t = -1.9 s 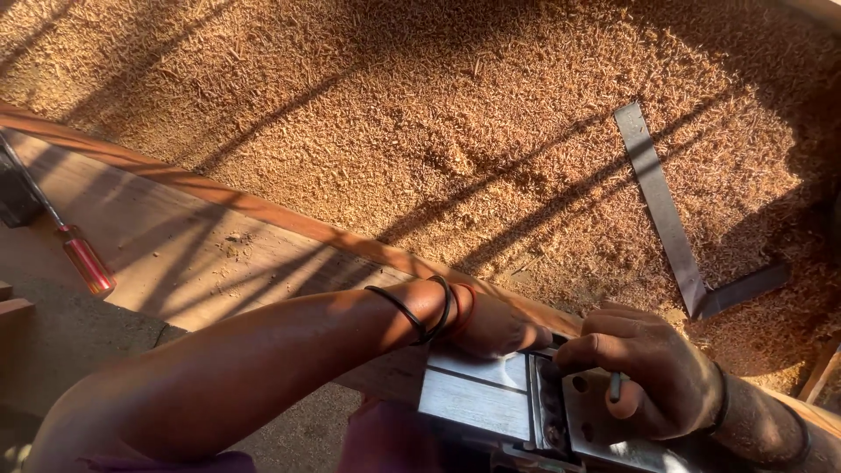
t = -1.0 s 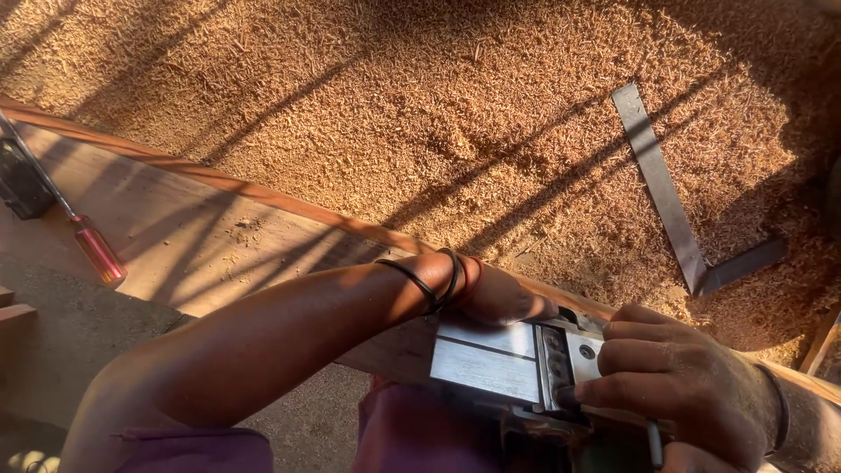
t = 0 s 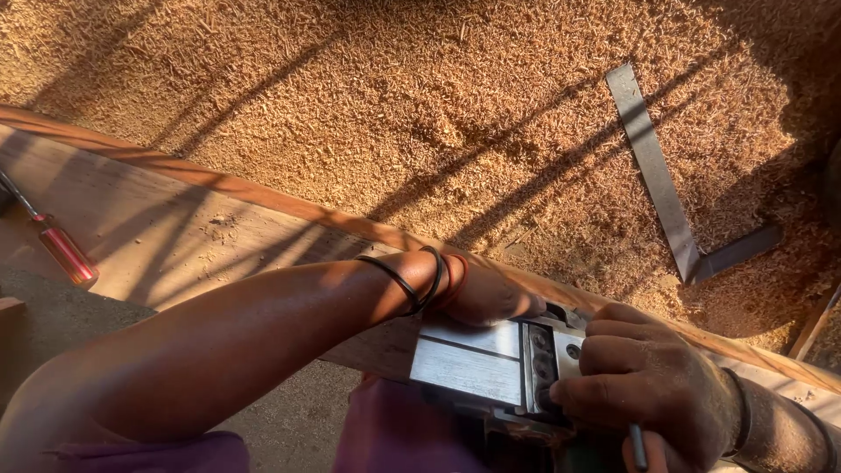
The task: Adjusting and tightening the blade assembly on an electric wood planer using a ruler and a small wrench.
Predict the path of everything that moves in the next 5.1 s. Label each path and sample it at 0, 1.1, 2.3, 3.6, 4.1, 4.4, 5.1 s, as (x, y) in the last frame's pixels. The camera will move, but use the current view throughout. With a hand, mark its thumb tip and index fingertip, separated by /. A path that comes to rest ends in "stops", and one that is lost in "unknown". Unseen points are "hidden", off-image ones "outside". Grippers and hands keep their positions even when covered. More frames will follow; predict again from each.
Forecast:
T-handle socket wrench: (635, 436) (633, 365) (585, 361) (598, 322) (605, 333) (605, 332) (645, 296)
green and silver electric planer: (559, 389) (578, 386) (578, 395) (584, 382) (580, 378) (576, 375) (574, 372)
left hand: (528, 307)/(528, 317) (528, 310)/(545, 317) (518, 310)/(531, 314) (541, 297)/(544, 308) (548, 300)/(546, 310) (542, 300)/(541, 310) (530, 298)/(541, 304)
right hand: (611, 451)/(561, 399) (643, 396)/(574, 354) (591, 324)/(590, 340) (629, 337)/(597, 309) (610, 358)/(566, 321) (609, 352)/(562, 322) (710, 318)/(635, 281)

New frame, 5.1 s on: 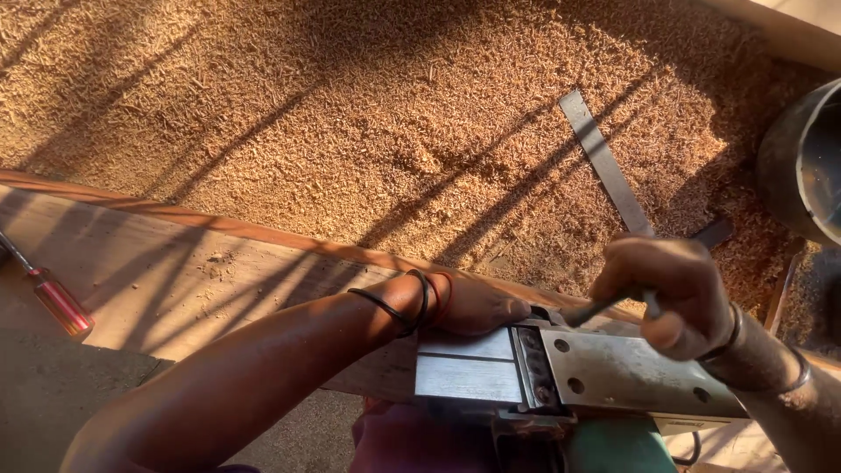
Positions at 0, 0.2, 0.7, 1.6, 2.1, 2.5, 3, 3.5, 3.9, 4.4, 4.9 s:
T-handle socket wrench: (611, 301) (607, 234) (563, 249) stops
steel try square ruler: (608, 173) (608, 173) (623, 181) (640, 339) (622, 347) (612, 348) (606, 345) (606, 343) (606, 342) (609, 345) (613, 349)
green and silver electric planer: (565, 385) (566, 382) (567, 381) (545, 378) (544, 389) (546, 390) (543, 384) (558, 394) stops
left hand: (514, 318)/(525, 322) (511, 318)/(514, 326) (525, 310)/(525, 310) (503, 297)/(498, 304) (502, 306)/(491, 307) (503, 307)/(497, 310) (457, 296)/(498, 290) (520, 298)/(505, 301) stops
right hand: (663, 312)/(601, 288) (610, 193)/(609, 218) (623, 225)/(649, 216) (674, 347)/(657, 310) (643, 358)/(630, 333) (639, 354)/(626, 331) (638, 353)/(628, 329) stops

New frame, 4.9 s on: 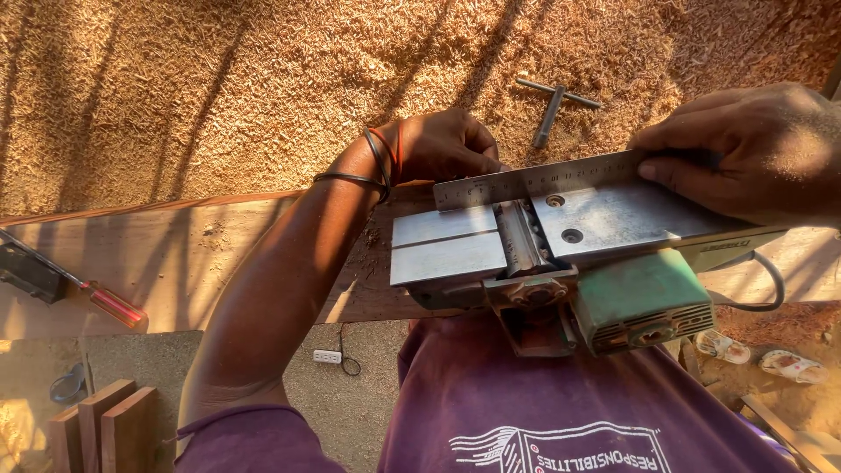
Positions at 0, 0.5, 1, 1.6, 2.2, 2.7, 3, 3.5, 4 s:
steel try square ruler: (587, 172) (588, 172) (588, 169) (589, 170) (589, 170) (595, 216) stops
right hand: (651, 175)/(635, 148) (652, 177)/(632, 155) (650, 175)/(629, 152) (651, 177)/(630, 153) (650, 178)/(630, 153) (683, 202)/(667, 185) (692, 208)/(675, 189) (688, 206)/(671, 190) (685, 209)/(670, 190)

